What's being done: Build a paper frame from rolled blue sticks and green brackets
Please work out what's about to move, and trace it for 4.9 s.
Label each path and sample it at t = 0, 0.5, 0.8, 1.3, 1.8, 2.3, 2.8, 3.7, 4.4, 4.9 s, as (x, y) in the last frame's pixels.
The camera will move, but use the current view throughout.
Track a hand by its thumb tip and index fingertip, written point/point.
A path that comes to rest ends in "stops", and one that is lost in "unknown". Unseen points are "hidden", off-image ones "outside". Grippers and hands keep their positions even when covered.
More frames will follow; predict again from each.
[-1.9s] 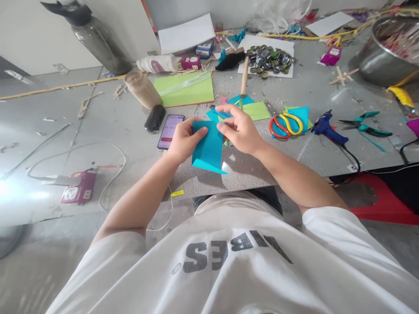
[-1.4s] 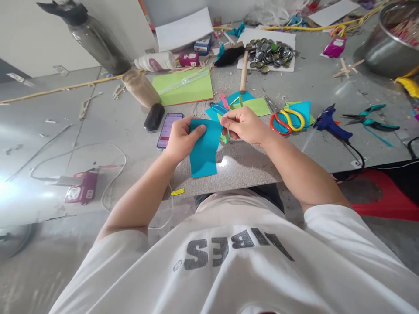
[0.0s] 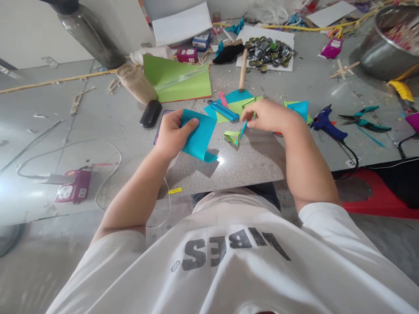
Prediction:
blue paper sheet: (198, 135) (194, 130) (189, 125) (183, 121) (178, 112) (177, 116) (178, 117) (209, 137) (201, 143) (212, 142)
blue stick frame with green triangular brackets: (244, 128) (239, 136) (233, 139) (241, 144) (243, 125) (252, 103) (254, 111) (235, 105) stops
left hand: (203, 123)/(179, 127) (196, 114)/(170, 123) (189, 107)/(170, 117) (182, 99)/(173, 106) (177, 91)/(169, 102) (177, 97)/(172, 101) (176, 100)/(173, 100) (219, 127)/(221, 121) (217, 134)/(227, 126) (218, 136)/(226, 124)
right hand: (240, 123)/(238, 123) (247, 137)/(240, 139) (241, 136)/(237, 138) (239, 145)/(243, 143) (232, 123)/(242, 118) (239, 81)/(253, 95) (234, 114)/(235, 109) (243, 118)/(232, 121) (228, 127)/(227, 117) (240, 123)/(242, 117)

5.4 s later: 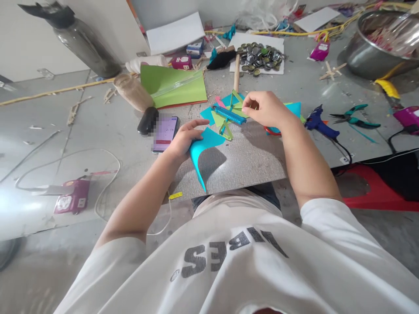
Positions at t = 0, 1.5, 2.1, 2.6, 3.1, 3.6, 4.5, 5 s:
blue paper sheet: (202, 147) (205, 156) (204, 158) (208, 163) (198, 157) stops
left hand: (202, 138)/(208, 124) (207, 134)/(203, 133) (208, 135)/(205, 134) (213, 141)/(201, 145) (202, 131)/(195, 136) (206, 135)/(201, 136) stops
right hand: (240, 112)/(241, 113) (214, 137)/(226, 141) (223, 140)/(229, 145) (225, 141)/(231, 143) (212, 135)/(218, 140) (207, 139)/(218, 142) (212, 139)/(220, 143) (208, 142)/(221, 143)

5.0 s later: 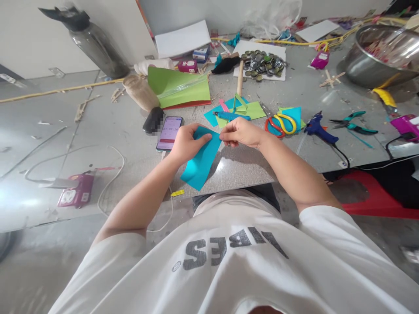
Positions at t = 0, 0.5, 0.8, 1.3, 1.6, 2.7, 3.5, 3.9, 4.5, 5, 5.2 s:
blue paper sheet: (202, 159) (200, 159) (200, 156) (200, 154) (200, 155) (203, 148) (210, 149) stops

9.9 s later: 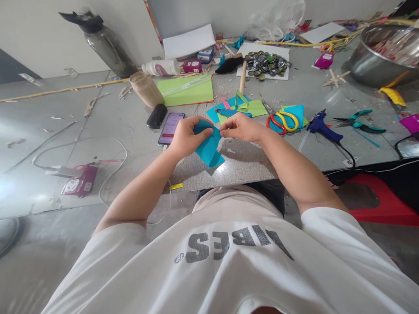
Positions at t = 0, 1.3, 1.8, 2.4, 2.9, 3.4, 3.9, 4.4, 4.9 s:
blue paper sheet: (209, 145) (212, 141) (212, 144) (226, 154) (237, 161) (225, 163) (224, 163) (230, 160) (232, 159)
left hand: (212, 130)/(211, 128) (212, 130)/(211, 127) (213, 132)/(213, 131) (217, 136)/(213, 133) (214, 138)/(212, 142) (210, 134)/(212, 135) (210, 133)/(213, 136) (211, 138)/(211, 136) (213, 139)/(209, 136)
right hand: (215, 137)/(221, 138) (210, 136)/(222, 135) (213, 141)/(223, 137) (208, 136)/(220, 131) (210, 139)/(217, 135) (214, 136)/(217, 134) (205, 134)/(218, 138) (214, 136)/(216, 139) (215, 137)/(216, 142)

